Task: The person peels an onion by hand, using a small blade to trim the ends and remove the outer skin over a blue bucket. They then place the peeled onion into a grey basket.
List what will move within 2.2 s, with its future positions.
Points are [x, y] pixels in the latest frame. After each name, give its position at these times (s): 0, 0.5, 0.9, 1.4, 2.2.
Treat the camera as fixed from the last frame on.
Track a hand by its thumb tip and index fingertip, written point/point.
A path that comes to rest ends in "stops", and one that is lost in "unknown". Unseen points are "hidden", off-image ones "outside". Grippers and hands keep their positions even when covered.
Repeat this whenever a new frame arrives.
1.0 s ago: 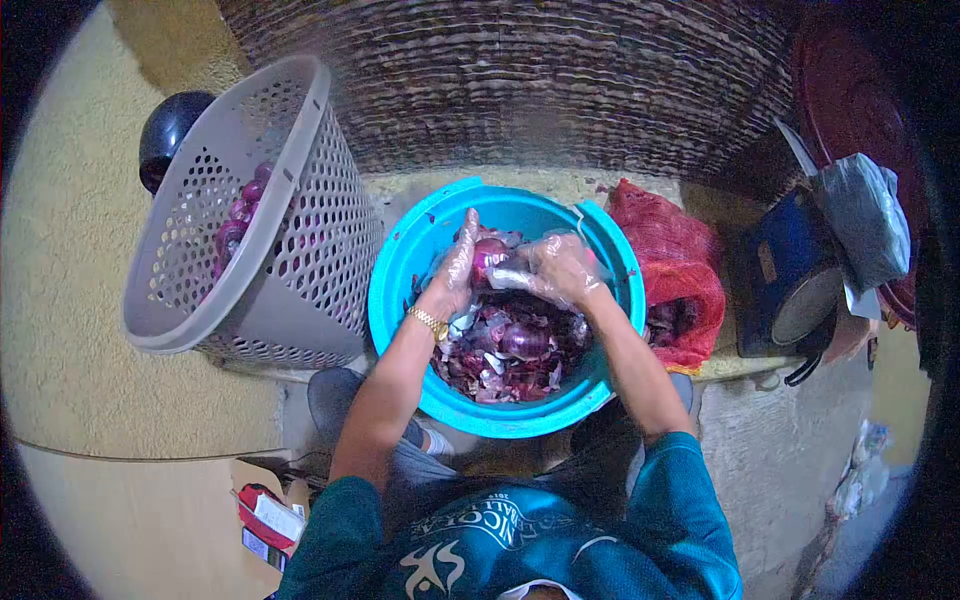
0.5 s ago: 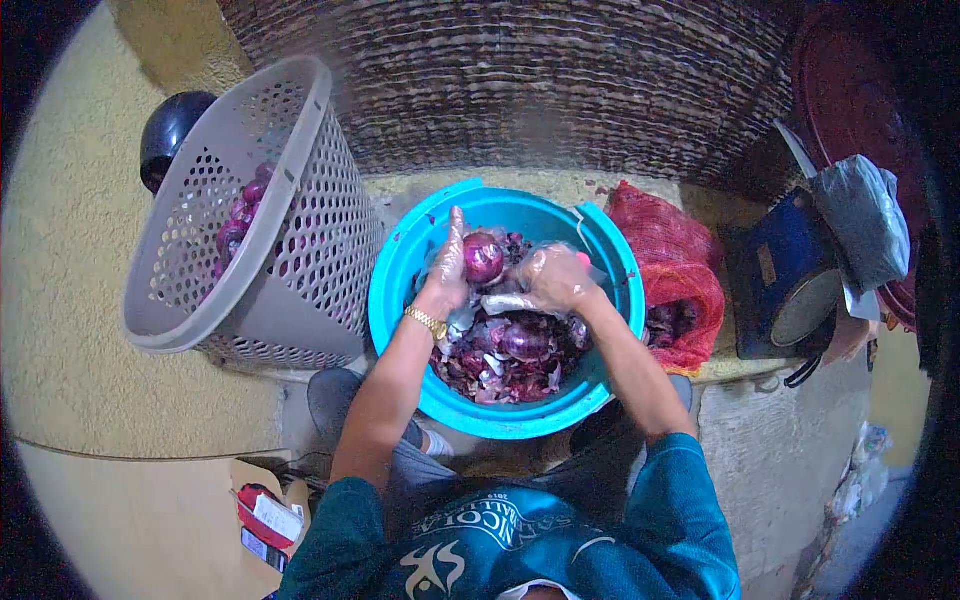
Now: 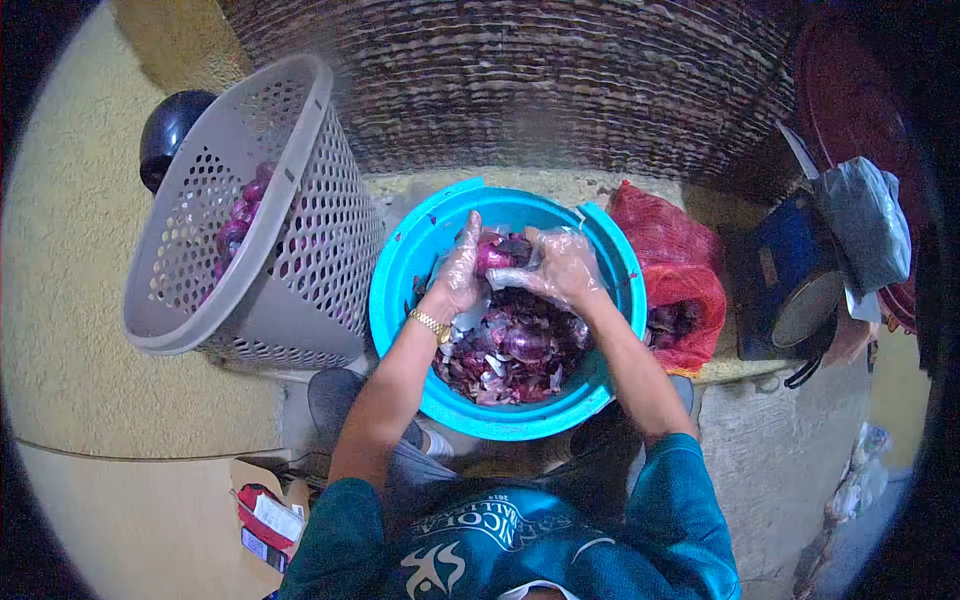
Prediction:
small knife with pink handle: [531, 252] [528, 254] [538, 275] [532, 252] [529, 252]
right hand: [501, 279]/[531, 245] [499, 264]/[521, 260] [505, 301]/[528, 285] [506, 276]/[531, 248] [500, 276]/[526, 245]

